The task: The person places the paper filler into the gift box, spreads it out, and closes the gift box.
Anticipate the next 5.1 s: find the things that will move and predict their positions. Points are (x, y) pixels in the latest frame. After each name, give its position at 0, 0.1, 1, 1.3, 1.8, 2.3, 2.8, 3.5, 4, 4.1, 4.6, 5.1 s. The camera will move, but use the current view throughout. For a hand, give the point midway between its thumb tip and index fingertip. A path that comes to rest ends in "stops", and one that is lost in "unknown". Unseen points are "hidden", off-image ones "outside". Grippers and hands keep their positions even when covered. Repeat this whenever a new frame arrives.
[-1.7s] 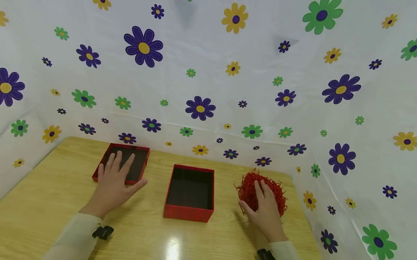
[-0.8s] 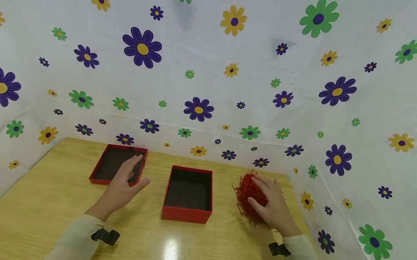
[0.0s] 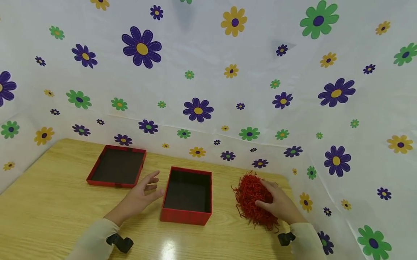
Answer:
red shredded paper filler bunch: (253, 195) (253, 195) (251, 193) (252, 193) (253, 191) (255, 187) (256, 184) (258, 180) (259, 180) (260, 179) (263, 173) (263, 165)
left hand: (164, 179) (165, 179) (171, 184) stops
right hand: (257, 188) (256, 189) (256, 190) (258, 188) (261, 185) (263, 181) (264, 178) (267, 173) (268, 172) (268, 172) (271, 166) (272, 159)

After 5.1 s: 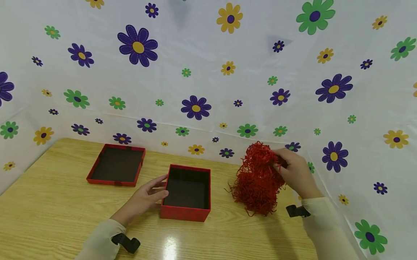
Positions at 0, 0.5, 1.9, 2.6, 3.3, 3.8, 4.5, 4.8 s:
red shredded paper filler bunch: (259, 162) (253, 160) (194, 169) (174, 184) (175, 188) (172, 193) (176, 194) (183, 195)
right hand: (270, 156) (263, 154) (201, 158) (177, 186) (179, 182) (171, 198) (185, 187) (208, 178)

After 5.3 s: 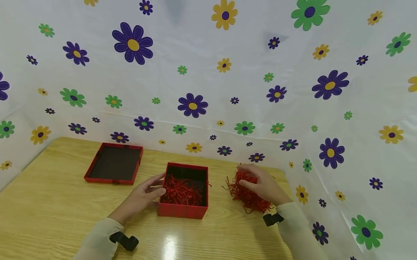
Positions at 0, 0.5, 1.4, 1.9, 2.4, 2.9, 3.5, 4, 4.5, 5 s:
red shredded paper filler bunch: (249, 191) (249, 191) (248, 189) (248, 188) (248, 188) (247, 185) (248, 182) (249, 177) (247, 174) (241, 170)
right hand: (237, 173) (255, 176) (254, 185) (256, 187) (258, 182) (258, 177) (258, 174) (260, 169) (257, 166) (253, 163)

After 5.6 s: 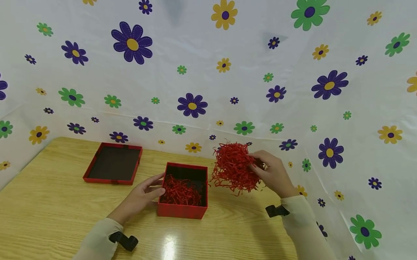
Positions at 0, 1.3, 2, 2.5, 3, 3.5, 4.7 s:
red shredded paper filler bunch: (235, 167) (205, 170) (179, 181) (171, 187) (171, 188) (173, 188) (170, 193)
right hand: (247, 160) (215, 161) (186, 175) (171, 193) (174, 189) (171, 177) (168, 196)

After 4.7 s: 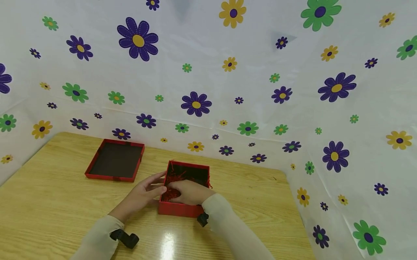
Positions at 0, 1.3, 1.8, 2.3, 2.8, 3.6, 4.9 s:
red shredded paper filler bunch: (172, 191) (176, 186) (173, 189) (179, 188) (175, 184) (185, 186) (185, 186)
right hand: (170, 195) (173, 181) (172, 195) (184, 186) (177, 195) (209, 175) (205, 175)

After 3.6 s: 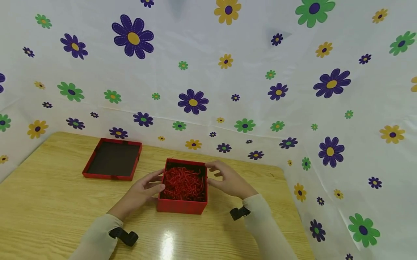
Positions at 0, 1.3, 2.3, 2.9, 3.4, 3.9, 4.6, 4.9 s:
red gift box lid: (113, 159) (113, 159) (113, 159) (113, 159) (114, 160) (113, 163) (138, 148) (163, 151)
left hand: (167, 176) (167, 176) (105, 148) (92, 159) (93, 163) (91, 163) (115, 148) (141, 151)
right hand: (206, 172) (203, 172) (208, 177) (208, 177) (208, 180) (208, 181) (214, 175) (211, 168)

